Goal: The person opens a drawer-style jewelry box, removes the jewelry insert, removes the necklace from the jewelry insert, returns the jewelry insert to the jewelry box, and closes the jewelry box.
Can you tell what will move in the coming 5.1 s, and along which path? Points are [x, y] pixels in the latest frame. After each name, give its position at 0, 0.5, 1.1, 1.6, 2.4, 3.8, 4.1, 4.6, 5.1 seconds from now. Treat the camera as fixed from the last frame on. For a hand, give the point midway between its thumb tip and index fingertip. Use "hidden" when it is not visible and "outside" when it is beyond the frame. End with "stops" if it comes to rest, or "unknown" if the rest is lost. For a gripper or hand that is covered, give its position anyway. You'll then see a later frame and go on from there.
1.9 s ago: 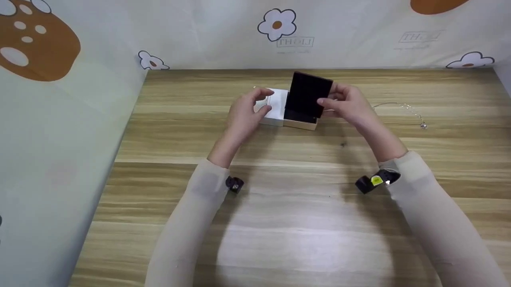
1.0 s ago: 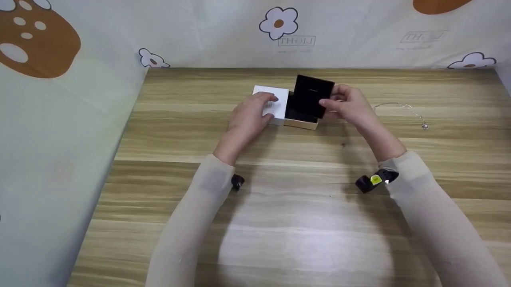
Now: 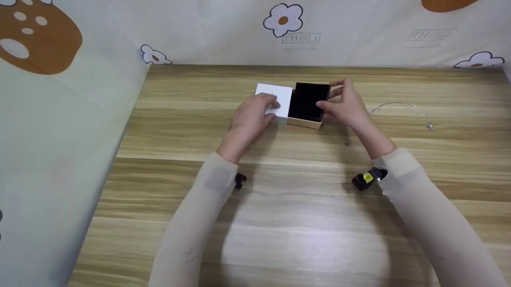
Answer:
right hand: [321, 98] [318, 100] [308, 98] [291, 113] unknown

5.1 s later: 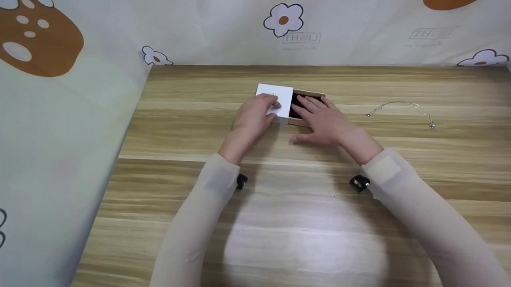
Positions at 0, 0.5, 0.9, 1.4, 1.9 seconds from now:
right hand: [288, 124] [295, 123] [299, 117] [310, 110] [313, 111]

